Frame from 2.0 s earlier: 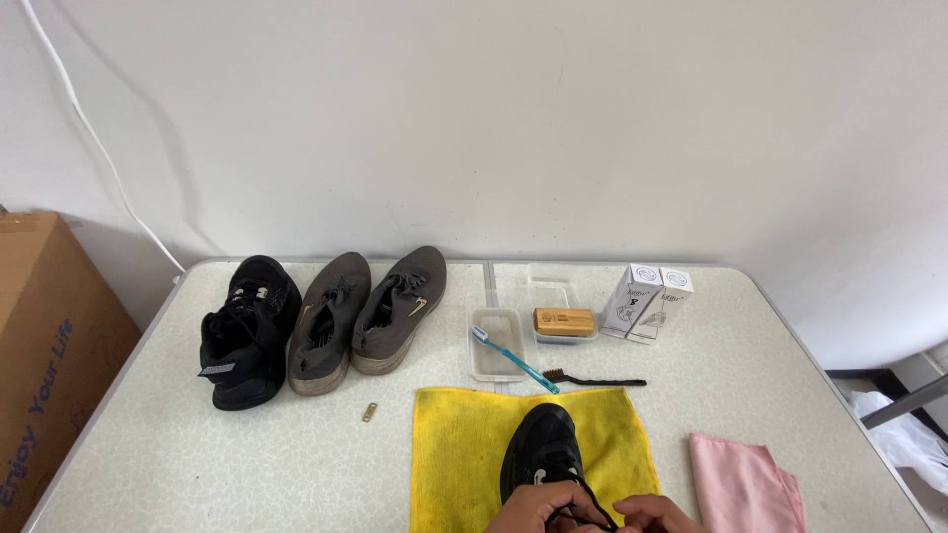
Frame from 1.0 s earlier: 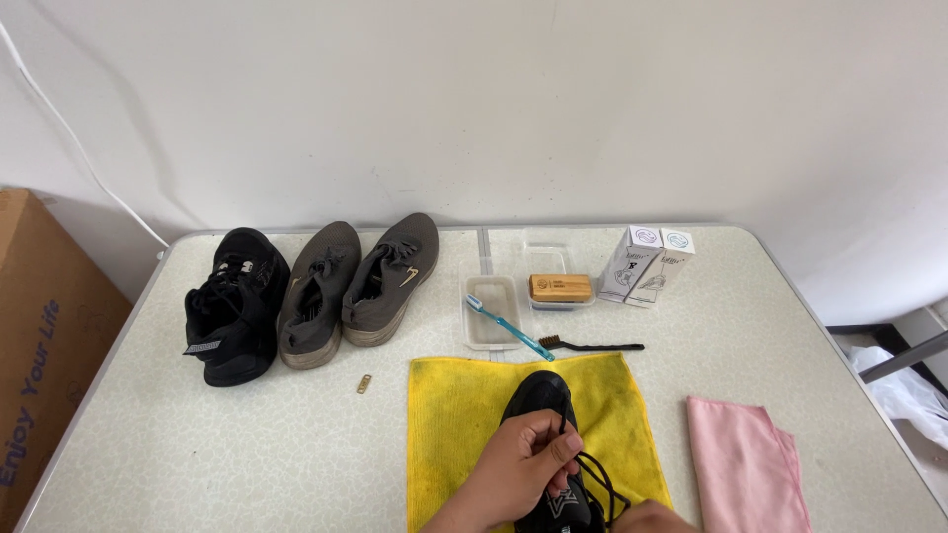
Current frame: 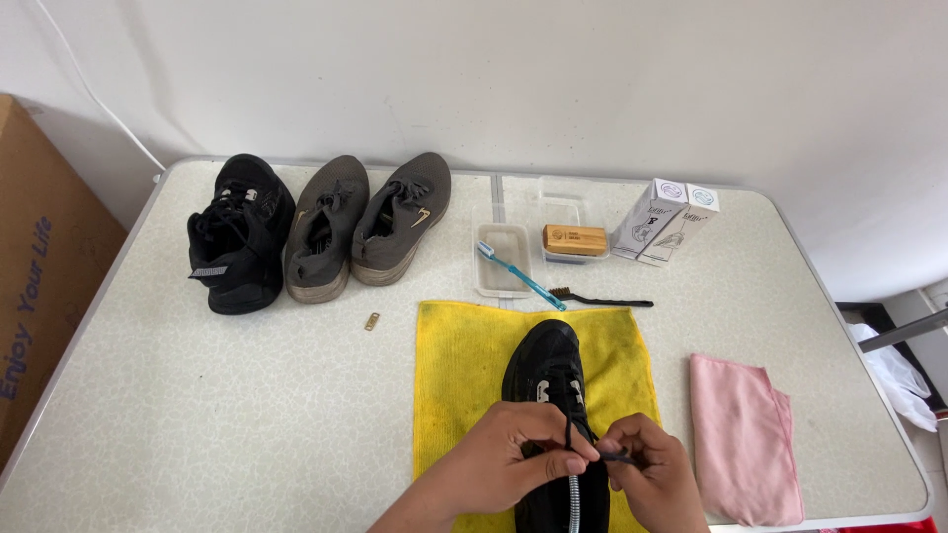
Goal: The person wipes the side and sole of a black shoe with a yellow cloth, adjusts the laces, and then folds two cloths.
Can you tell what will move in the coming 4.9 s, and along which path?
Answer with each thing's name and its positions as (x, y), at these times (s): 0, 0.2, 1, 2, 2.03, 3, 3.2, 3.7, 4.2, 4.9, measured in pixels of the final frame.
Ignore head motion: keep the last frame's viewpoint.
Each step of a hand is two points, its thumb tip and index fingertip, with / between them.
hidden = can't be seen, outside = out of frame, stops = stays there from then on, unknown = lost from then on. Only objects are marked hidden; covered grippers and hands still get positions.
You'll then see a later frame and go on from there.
left hand: (588, 463)/(596, 456) (572, 447)/(580, 448) (538, 451)/(543, 420) (510, 435)/(513, 448) (516, 429)/(525, 444) (581, 435)/(594, 429) (590, 459)/(600, 441) (585, 425)/(585, 419) (577, 437)/(591, 434) (573, 432)/(577, 430)
right hand: (604, 446)/(609, 450) (616, 454)/(608, 437) (601, 456)/(595, 424) (650, 458)/(643, 475) (644, 458)/(633, 474) (591, 444)/(616, 430) (593, 441)/(605, 418) (579, 469)/(582, 444) (590, 437)/(596, 434) (592, 439)/(599, 437)

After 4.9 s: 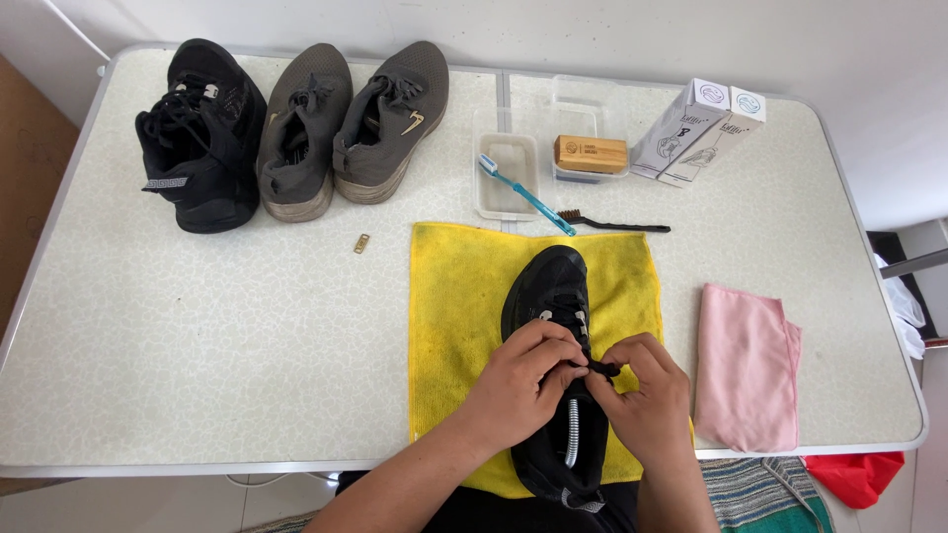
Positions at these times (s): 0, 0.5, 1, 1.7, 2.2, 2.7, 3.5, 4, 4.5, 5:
black sneaker with white swoosh: (555, 378) (560, 373) (559, 371) (556, 365) (559, 363) (521, 350) (286, 348) stops
yellow cloth: (521, 345) (521, 345) (521, 345) (521, 345) (521, 345) (521, 345) (521, 345) (548, 356) (572, 328) (551, 311)
left hand: (579, 363)/(584, 362) (553, 367)/(551, 372) (440, 314)/(447, 299) (425, 281)/(428, 278) (569, 406)/(561, 366) (468, 394)/(478, 330) (372, 474)/(374, 487) (427, 467)/(451, 465) (441, 307)/(426, 271) (453, 338)/(454, 318)
right hand: (596, 367)/(604, 367) (623, 360)/(622, 375) (629, 379)/(611, 360) (623, 386)/(619, 377) (623, 416)/(617, 388) (627, 421)/(618, 383) (691, 474)/(710, 407) (683, 471)/(666, 455) (732, 350)/(771, 327) (646, 367)/(676, 369)

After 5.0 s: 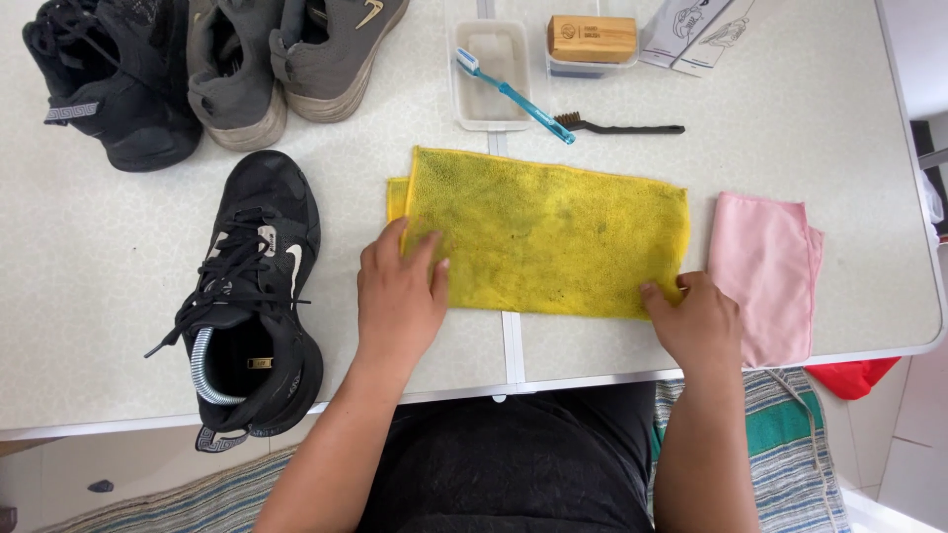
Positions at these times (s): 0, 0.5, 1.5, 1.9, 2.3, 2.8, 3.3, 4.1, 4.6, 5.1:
yellow cloth: (545, 237) (480, 227) (475, 234) (510, 253) (524, 287) (456, 262) stops
pink cloth: (764, 277) (764, 277) (764, 277) (773, 263) (705, 250) (549, 276) (542, 273) (547, 280) stops
blue toothbrush: (514, 96) (514, 96) (514, 96) (514, 96) (514, 96) (514, 96) (514, 96) (510, 94) (478, 71) (463, 104)
left hand: (440, 273)/(441, 251) (450, 251)/(452, 227) (440, 320)/(463, 267) (535, 309)/(554, 282) (546, 312)/(545, 279) (518, 316)/(519, 271) (491, 312)/(483, 262) (566, 140)/(548, 112) (468, 135)/(468, 100) (438, 178)/(448, 154)
right hand: (650, 288)/(682, 288) (475, 338)/(473, 283) (696, 363)/(702, 296) (782, 331)/(772, 302) (744, 329)/(741, 288) (583, 345)/(618, 290) (560, 376)/(557, 337) (637, 158)/(641, 155) (642, 154)/(642, 154) (645, 153)/(645, 152)

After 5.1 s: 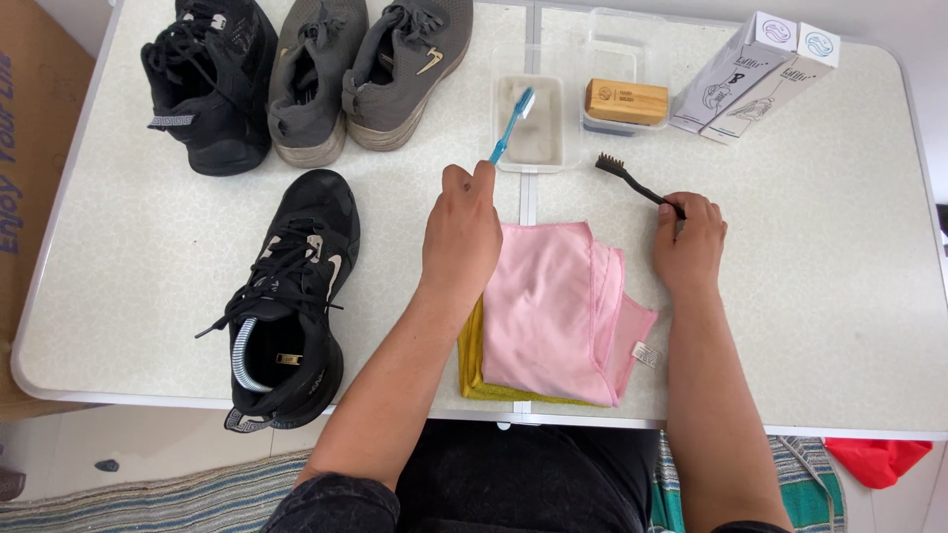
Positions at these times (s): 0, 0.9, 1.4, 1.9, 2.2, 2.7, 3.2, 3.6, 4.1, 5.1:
yellow cloth: (474, 355) (474, 355) (474, 355) (474, 355) (474, 355) (474, 355) (474, 355) (449, 290) (520, 300) (565, 277)
pink cloth: (560, 314) (560, 314) (560, 314) (560, 314) (560, 314) (560, 314) (560, 314) (559, 313) (588, 303) (640, 262)
blue toothbrush: (502, 144) (490, 172) (516, 258) (522, 303) (522, 303) (522, 303) (522, 303) (522, 303) (553, 296) (609, 245)
black-handled bristle brush: (643, 190) (646, 189) (656, 188) (650, 198) (536, 323) (568, 308) (546, 329) (546, 329) (581, 322) (650, 267)
left hand: (471, 206)/(483, 186) (470, 245)/(475, 216) (501, 323)/(508, 287) (503, 340)/(488, 303) (495, 338)/(485, 307) (496, 339)/(489, 295) (496, 340)/(488, 298) (493, 338)/(488, 291) (529, 295)/(531, 253) (475, 364)/(479, 342)
right hand: (667, 205)/(667, 204) (670, 206)/(669, 204) (676, 212)/(678, 205) (680, 239)/(680, 232) (577, 349)/(575, 329) (569, 349)/(579, 325) (578, 306)/(575, 276) (594, 328)/(628, 290) (625, 292)/(633, 309) (638, 384)/(644, 413)

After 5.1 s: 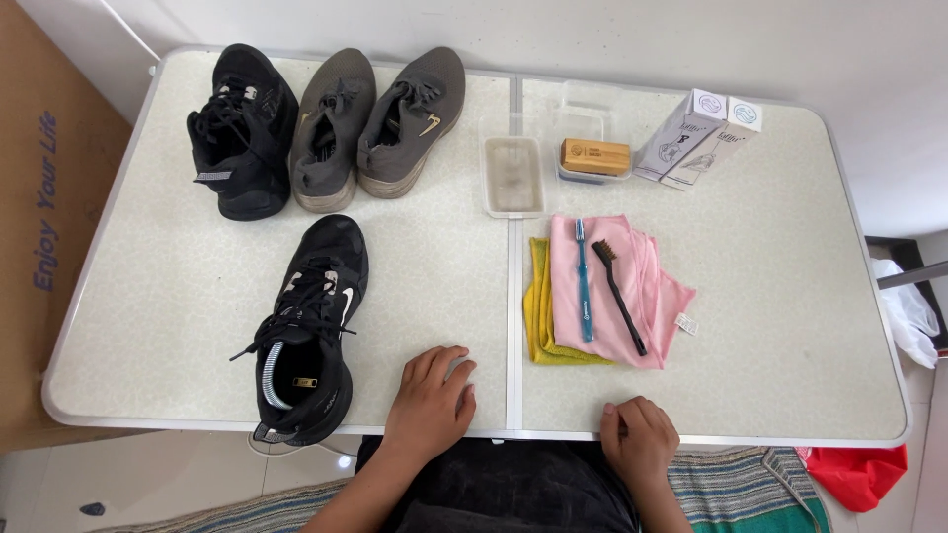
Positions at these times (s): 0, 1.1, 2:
left hand: (469, 389)/(472, 369) outside/(650, 469) (533, 198)/(579, 194)
right hand: (615, 404)/(622, 431) (511, 494)/(478, 417) (582, 221)/(521, 206)

